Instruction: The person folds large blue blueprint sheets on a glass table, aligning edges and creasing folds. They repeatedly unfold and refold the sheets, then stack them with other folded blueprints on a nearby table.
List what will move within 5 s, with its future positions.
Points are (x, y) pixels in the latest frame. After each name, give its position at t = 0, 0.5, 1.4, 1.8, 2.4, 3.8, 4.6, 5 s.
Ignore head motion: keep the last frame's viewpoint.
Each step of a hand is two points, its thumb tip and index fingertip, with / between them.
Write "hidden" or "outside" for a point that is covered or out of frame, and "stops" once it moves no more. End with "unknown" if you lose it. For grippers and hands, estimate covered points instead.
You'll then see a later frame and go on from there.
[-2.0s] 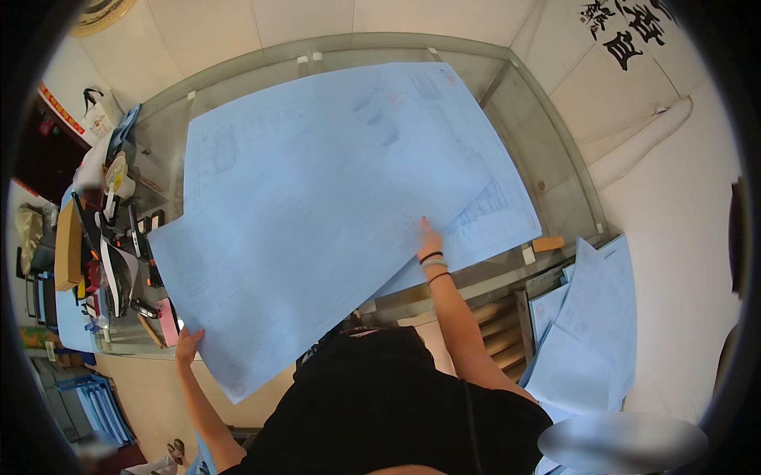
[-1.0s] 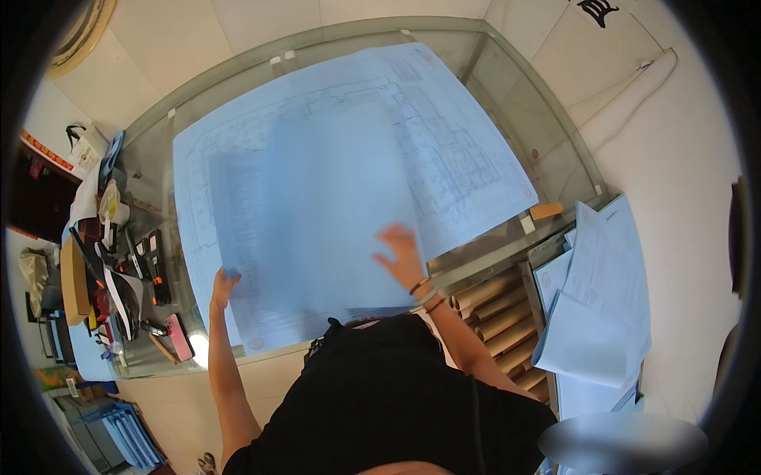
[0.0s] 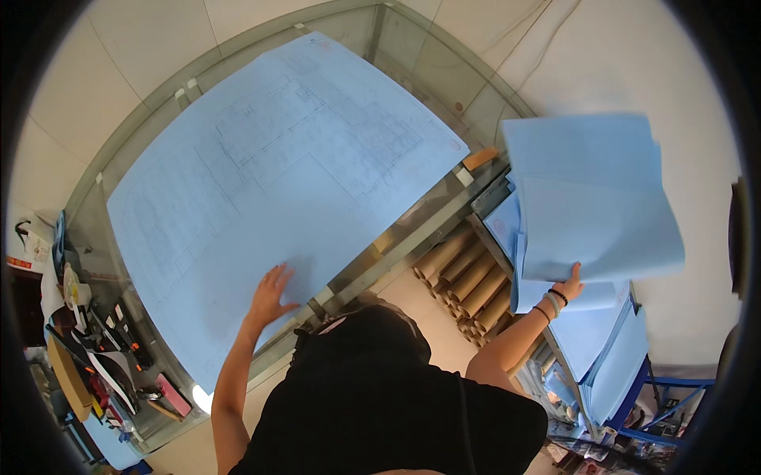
large blue blueprint sheet: (589, 199) (567, 255) (561, 254) stops
blue floor-plan blueprint sheets: (268, 184) (268, 184) (264, 175) (266, 183) (268, 182) (240, 210) (203, 242) (225, 425)
left hand: (294, 301)/(292, 270) (296, 307)/(308, 281) (263, 295)/(260, 296) (271, 309)/(267, 309) (272, 310)/(269, 310) (276, 309)/(277, 296) (312, 303)/(292, 282) (302, 377)/(288, 378)
right hand: (577, 263)/(581, 265) (554, 276)/(549, 281) (397, 194)/(411, 184) (392, 205)/(406, 178) (392, 206)/(404, 178) (402, 200)/(415, 185) (413, 182)/(396, 184) (312, 217)/(315, 214)

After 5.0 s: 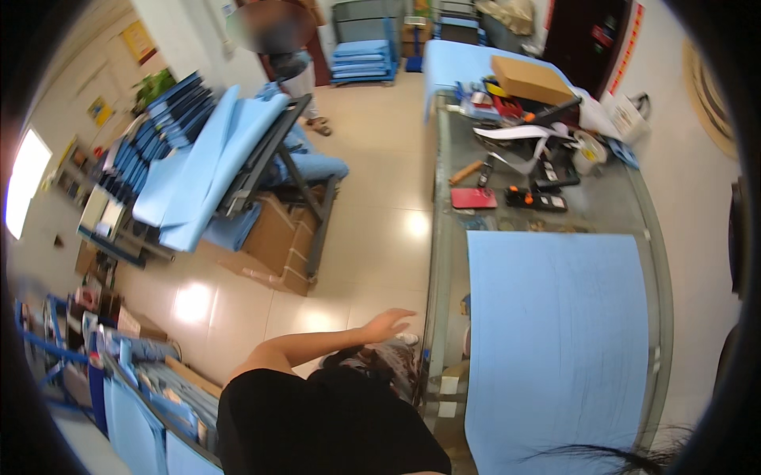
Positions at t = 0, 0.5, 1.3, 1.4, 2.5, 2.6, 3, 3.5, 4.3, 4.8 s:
loosely curled bundle of blue sheets: (220, 160) (220, 160) (220, 160) (220, 160) (229, 174) (229, 174) (233, 170) (227, 172) (208, 193) (229, 204)
left hand: (406, 326)/(414, 314) (331, 294)/(337, 287) (251, 312)/(253, 312) (243, 326)/(244, 326) (195, 333)/(199, 335) (192, 339)/(195, 341) (187, 336)/(192, 338) (188, 307)/(192, 307) (170, 257)/(183, 258) (179, 228)/(187, 230)
right hand: (494, 416)/(492, 416) (455, 315)/(470, 309) (385, 294)/(401, 284) (378, 297)/(393, 287) (223, 236)/(238, 233) (220, 233)/(235, 231) (225, 228)/(236, 227) (219, 231)/(227, 226) (198, 262)/(208, 256) (201, 263)/(214, 261)

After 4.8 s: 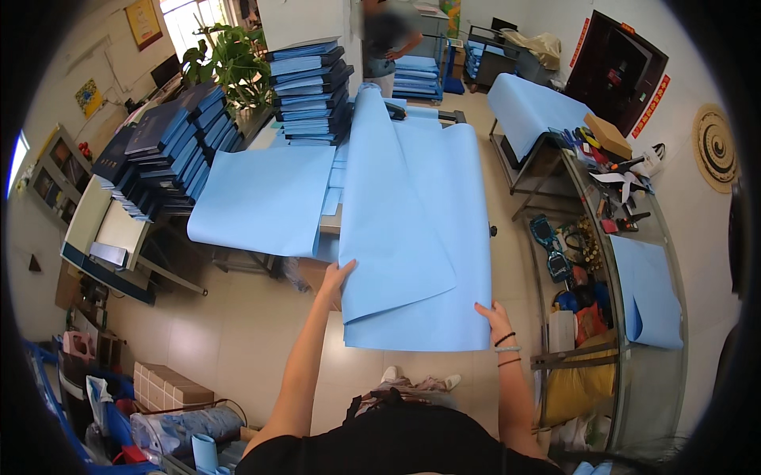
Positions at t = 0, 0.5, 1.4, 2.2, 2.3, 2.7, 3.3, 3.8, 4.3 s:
blue floor-plan blueprint sheets: (648, 291) (648, 291) (648, 291) (648, 291) (648, 291) (648, 291) (648, 291) (659, 301) (661, 281)
loosely curled bundle of blue sheets: (414, 226) (415, 223) (568, 250) (663, 325) (666, 337) (655, 376) (652, 392) (648, 392) (654, 380)
left hand: (353, 262)/(350, 264) (360, 251)/(356, 249) (534, 249)/(530, 248) (639, 302)/(636, 303) (642, 316)/(640, 318) (636, 355)/(633, 356) (632, 349)/(642, 344) (629, 317)/(640, 311) (646, 287)/(647, 285)
right hand: (475, 305)/(477, 299) (484, 295)/(487, 283) (603, 342)/(607, 333) (642, 377)/(644, 378) (643, 387)/(645, 389) (634, 419)/(635, 421) (630, 425)/(632, 426) (627, 423)/(628, 424) (635, 412)/(635, 411)

